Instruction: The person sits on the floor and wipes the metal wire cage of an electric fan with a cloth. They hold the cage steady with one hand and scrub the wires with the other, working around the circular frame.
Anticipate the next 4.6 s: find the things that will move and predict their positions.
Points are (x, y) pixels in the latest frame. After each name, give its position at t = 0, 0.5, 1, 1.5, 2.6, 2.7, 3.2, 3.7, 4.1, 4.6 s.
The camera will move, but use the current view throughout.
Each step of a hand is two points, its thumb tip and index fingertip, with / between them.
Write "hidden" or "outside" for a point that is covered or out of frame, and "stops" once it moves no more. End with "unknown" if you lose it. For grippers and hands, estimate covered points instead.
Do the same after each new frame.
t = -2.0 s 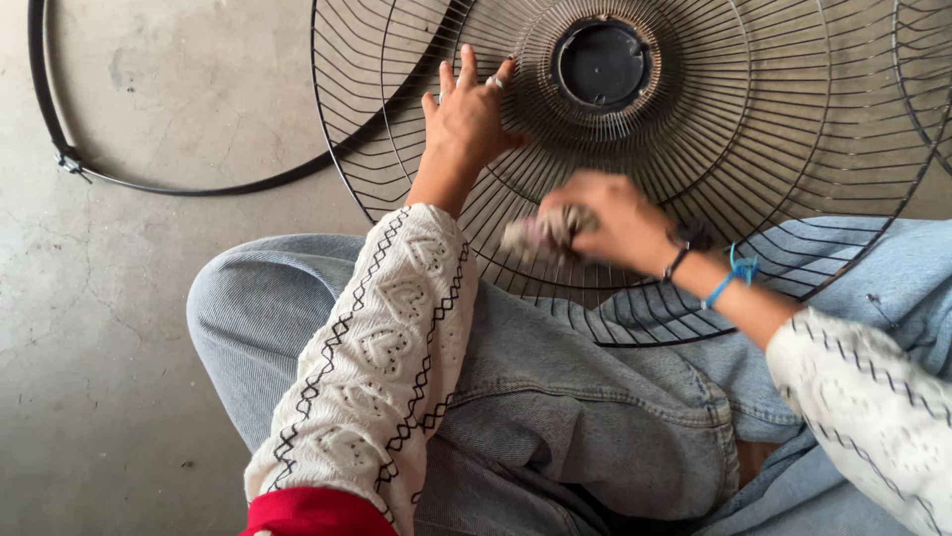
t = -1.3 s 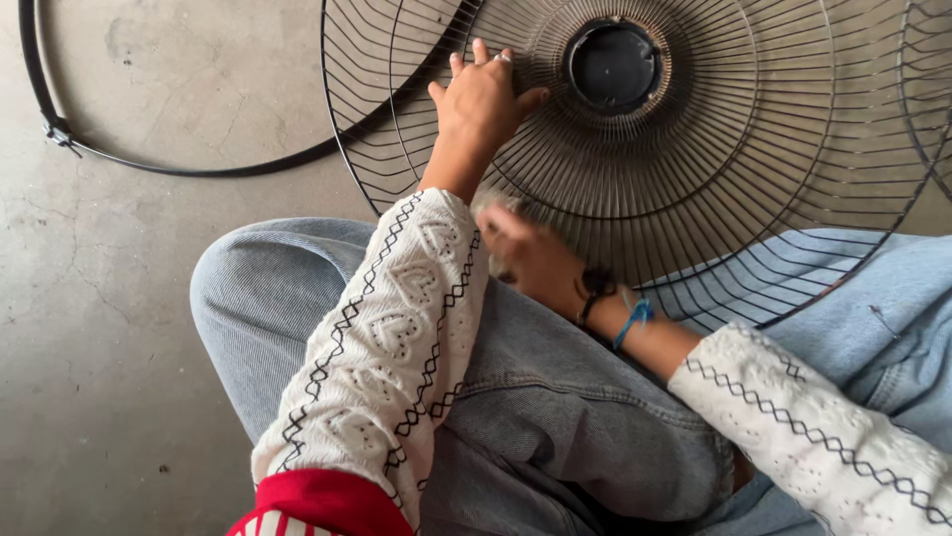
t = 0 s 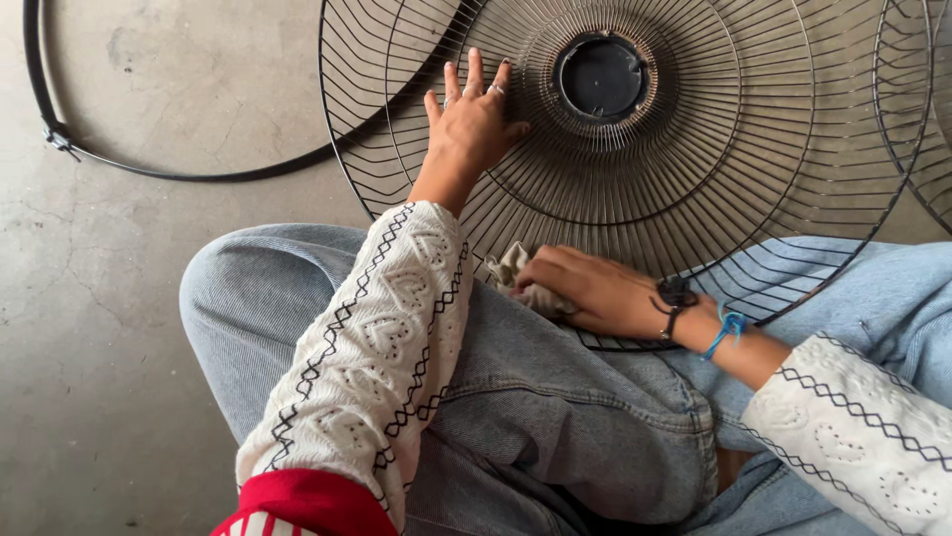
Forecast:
black wire fan cage with round hub: (601, 77) (589, 64) (587, 58) (596, 57) (594, 72) (594, 70) (600, 71) (598, 64) (598, 69) (598, 59)
crumpled beige cloth: (530, 281) (531, 153) (514, 278) (503, 261) (514, 293) (520, 298) (535, 197) (579, 117) (556, 211) (505, 78)
left hand: (526, 131)/(506, 61) (514, 113)/(499, 51) (520, 124)/(496, 52) (522, 127)/(508, 54) (534, 138)/(509, 53) stops
right hand: (558, 310)/(520, 290) (548, 166)/(540, 123) (538, 303)/(498, 257) (545, 267)/(509, 246) (514, 324)/(483, 291) (520, 330)/(486, 293) (567, 190)/(544, 186) (608, 131)/(590, 111) (567, 246)/(561, 202) (537, 104)/(508, 83)

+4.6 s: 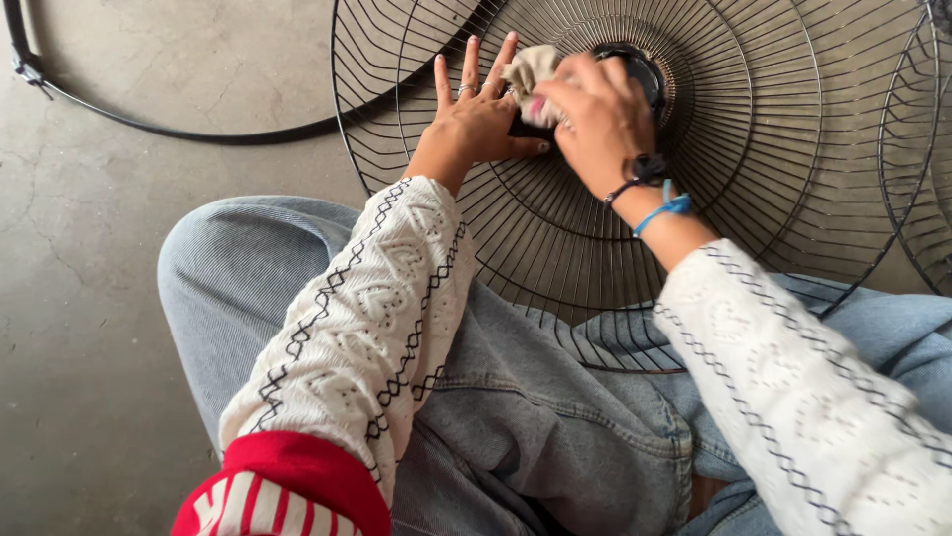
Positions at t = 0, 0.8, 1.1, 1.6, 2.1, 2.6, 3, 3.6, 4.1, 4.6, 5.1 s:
black wire fan cage with round hub: (622, 85) (611, 94) (606, 96) (610, 92) (616, 90) (612, 96) (615, 92) stops
crumpled beige cloth: (535, 85) (729, 107) (623, 25) (584, 109) (583, 149) (565, 282) (560, 304) (607, 153) (603, 289) (607, 152) (596, 283)
left hand: (547, 153)/(530, 75) (542, 155)/(530, 57) (542, 158)/(528, 64) (538, 158)/(530, 56) (541, 160)/(533, 61) (545, 160)/(533, 61) (545, 158)/(532, 57) stops
right hand: (562, 117)/(538, 91) (735, 109)/(741, 75) (627, 33)/(613, 11) (556, 148)/(539, 141) (590, 192)/(571, 155) (577, 334)/(566, 298) (561, 333)/(553, 301) (617, 175)/(622, 140) (641, 336)/(584, 288) (615, 170)/(594, 149) (618, 312)/(585, 270)

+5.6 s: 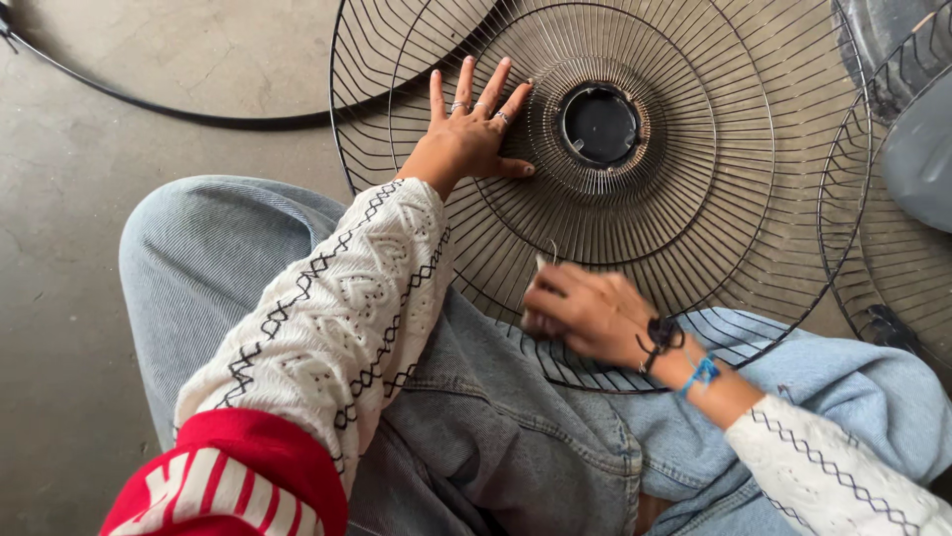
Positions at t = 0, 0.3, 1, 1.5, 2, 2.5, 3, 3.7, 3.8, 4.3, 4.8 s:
crumpled beige cloth: (538, 301) (618, 161) (548, 260) (529, 234) (538, 266) (590, 243) (635, 234) (600, 307) (605, 312) (628, 172) (597, 312)
left hand: (534, 175)/(528, 81) (538, 175)/(530, 81) (537, 174)/(530, 82) (535, 174)/(529, 82) (537, 174)/(530, 80) (539, 174)/(531, 81) (540, 172)/(534, 78) (539, 175)/(532, 82) (539, 176)/(533, 82) (543, 178)/(536, 81) (529, 201)/(534, 76)
right hand: (555, 315)/(537, 302) (618, 172)/(618, 138) (570, 317)/(534, 278) (534, 247)/(516, 208) (567, 266)/(516, 265) (603, 260)/(586, 225) (641, 244)/(626, 198) (644, 345)/(587, 306) (666, 343)/(591, 310) (642, 218)/(618, 163) (623, 352)/(575, 303)

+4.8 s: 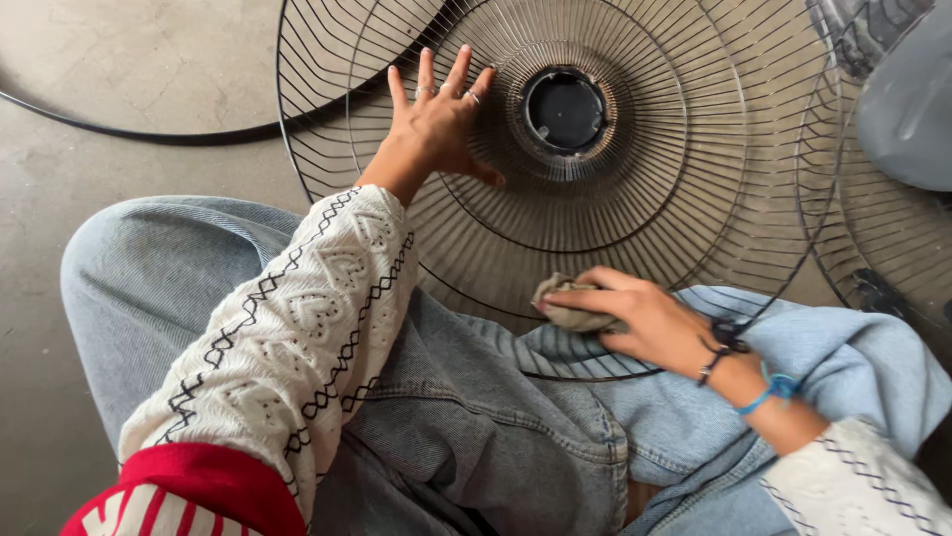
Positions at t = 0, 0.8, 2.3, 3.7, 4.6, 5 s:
crumpled beige cloth: (573, 304) (501, 192) (517, 247) (581, 257) (589, 277) (621, 227)
left hand: (497, 196)/(489, 66) (498, 133)/(497, 66) (489, 142)/(495, 67) (515, 166)/(503, 70) (515, 177)/(503, 70) (508, 186)/(501, 73)
right hand: (603, 342)/(549, 298) (527, 223)/(500, 174) (557, 261)/(498, 254) (620, 276)/(580, 248) (627, 298)/(586, 287) (655, 247)/(623, 229)

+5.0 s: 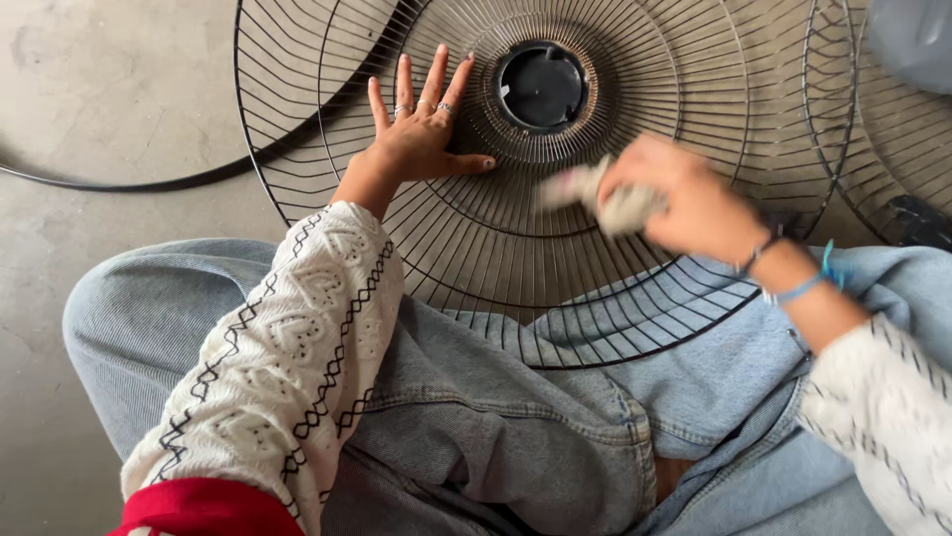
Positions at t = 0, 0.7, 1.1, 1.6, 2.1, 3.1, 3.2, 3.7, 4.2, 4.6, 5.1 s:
black wire fan cage with round hub: (540, 86) (540, 86) (540, 87) (538, 84) (543, 83) (528, 53) (523, 57) (529, 64) (534, 67) (560, 80) (610, 54)
crumpled beige cloth: (607, 197) (613, 293) (595, 116) (586, 290) (614, 121) (525, 94) (514, 107) (544, 133) (466, 263) (636, 215) (687, 218)
left hand: (492, 173)/(466, 60) (491, 172)/(467, 58) (493, 175)/(467, 59) (488, 173)/(463, 58) (492, 171)/(468, 55) (467, 118)/(462, 45) (465, 119)/(461, 45) (468, 124)/(465, 53) (471, 128)/(468, 57) (539, 160)/(541, 81) (685, 257)/(689, 214)
right hand: (646, 211)/(609, 198) (655, 315)/(613, 310) (617, 153)/(596, 128) (626, 310)/(577, 302) (633, 137)/(605, 113) (539, 154)/(504, 91) (539, 176)/(492, 124) (573, 170)/(534, 148) (533, 290)/(488, 296) (659, 236)/(629, 195) (842, 139)/(897, 70)

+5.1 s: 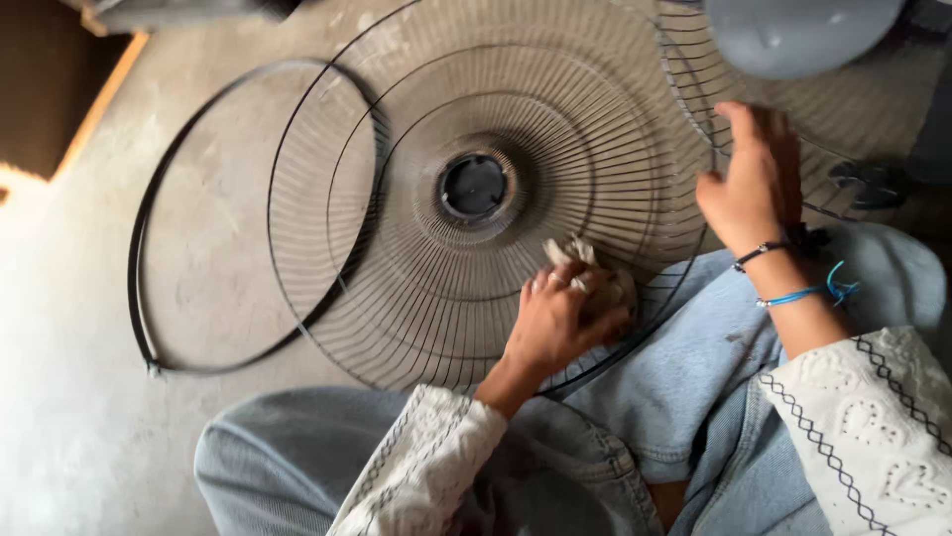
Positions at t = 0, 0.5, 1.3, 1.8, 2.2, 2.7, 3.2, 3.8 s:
black wire fan cage with round hub: (474, 186) (429, 175) (451, 178) (451, 183) stops
crumpled beige cloth: (598, 284) (520, 234) (542, 226) (597, 264) (536, 209) (600, 250) (553, 204) (546, 273)
left hand: (609, 320)/(599, 281) (500, 229)/(500, 196) (530, 234)/(530, 195) (576, 290)/(588, 257) (527, 215)/(519, 183) (576, 269)/(582, 243) (553, 232)/(543, 200) (520, 274)/(523, 262)
right hand: (706, 173)/(713, 108) (631, 173)/(640, 169) (652, 183)/(655, 152) (651, 180)/(654, 151) (646, 182)/(650, 153) stops

